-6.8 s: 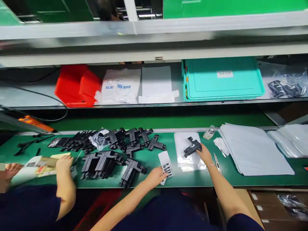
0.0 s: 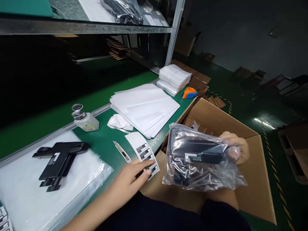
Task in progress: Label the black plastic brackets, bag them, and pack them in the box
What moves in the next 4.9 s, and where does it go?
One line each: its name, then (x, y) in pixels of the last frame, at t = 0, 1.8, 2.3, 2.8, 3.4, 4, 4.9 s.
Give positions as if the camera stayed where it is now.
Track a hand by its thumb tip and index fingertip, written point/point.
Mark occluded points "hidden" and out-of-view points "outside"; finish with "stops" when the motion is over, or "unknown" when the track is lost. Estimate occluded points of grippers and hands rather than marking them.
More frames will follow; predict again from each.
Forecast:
black bracket in clear bag: (198, 159) (187, 127) (169, 137) (168, 151) hidden hidden hidden
half-used white label sheet: (142, 153) (109, 169) (96, 168) (76, 186) outside outside outside
left hand: (149, 168)/(155, 163) (115, 180)/(121, 173) (100, 185)/(98, 163) (81, 207)/(64, 181) outside outside outside
right hand: (228, 150)/(221, 144) (192, 114)/(194, 116) (185, 121)/(189, 123) unknown

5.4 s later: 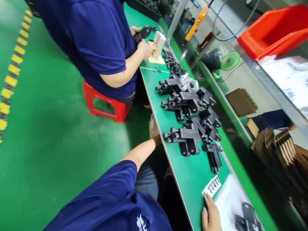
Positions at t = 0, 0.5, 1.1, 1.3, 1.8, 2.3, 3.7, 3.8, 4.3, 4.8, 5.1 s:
black plastic T-shaped bracket: (248, 219) (248, 219) (248, 219) (248, 219) (248, 219) (248, 219) (248, 219) (248, 219) (248, 219) (248, 219) (250, 229)
long label strip: (213, 185) (213, 185) (213, 185) (213, 185) (208, 184) (205, 179) outside outside outside outside outside
short label strip: hidden hidden hidden hidden (188, 180) (184, 179) (208, 215) outside outside stops
right hand: (203, 210)/(204, 195) (201, 211)/(201, 197) outside/(203, 228) (201, 220)/(202, 205) (216, 192)/(215, 185) (218, 185)/(216, 182) outside outside outside outside outside

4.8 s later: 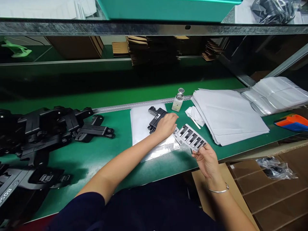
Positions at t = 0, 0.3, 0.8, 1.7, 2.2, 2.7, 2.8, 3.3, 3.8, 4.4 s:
black plastic T-shaped bracket: (157, 118) (160, 116) (133, 120) (117, 168) (112, 166) stops
long label strip: (193, 138) (190, 128) (182, 128) (182, 128) (182, 128) (191, 127) (191, 128) (195, 140) (194, 141) (191, 140)
short label strip: (178, 134) (178, 135) (178, 135) (178, 135) (178, 135) (186, 140) (187, 139) (180, 129) (180, 124) (182, 122)
silver utility knife: (190, 140) (190, 140) (198, 143) (141, 174) (192, 138) (200, 136) (200, 136) (203, 153) (201, 156) (206, 156)
left hand: (173, 124)/(177, 118) (162, 124)/(155, 111) (131, 131)/(124, 118) (111, 167)/(111, 155) (141, 158)/(144, 148) (188, 155)/(189, 144) (190, 153)/(190, 146) (184, 131)/(185, 132) (178, 128)/(181, 129) (138, 131)/(141, 123)
right hand: (201, 146)/(200, 143) (197, 134)/(197, 136) (198, 147)/(199, 147) (132, 177)/(133, 174) (187, 138)/(186, 135) (196, 137)/(193, 133) (197, 137)/(194, 133) (201, 154)/(196, 149) (200, 157)/(195, 152) (198, 157)/(194, 150)

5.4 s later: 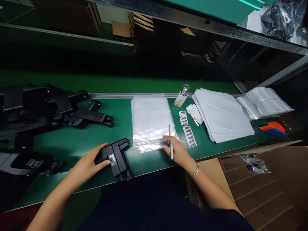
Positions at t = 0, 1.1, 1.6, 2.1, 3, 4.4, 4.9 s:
silver utility knife: (171, 142) (143, 150) (149, 149) (149, 147) (147, 146) (148, 146) (151, 143)
left hand: (107, 158)/(105, 144) (110, 170)/(113, 152) (118, 169)/(118, 154) (117, 166)/(120, 154) (118, 166)/(120, 154) (119, 162)/(126, 155) (120, 160)/(126, 156)
right hand: (164, 146)/(164, 140) (142, 148)/(140, 150) (136, 150)/(139, 150) (135, 148)/(138, 149) (135, 147)/(138, 149) (136, 148)/(138, 149) (142, 143)/(142, 143)

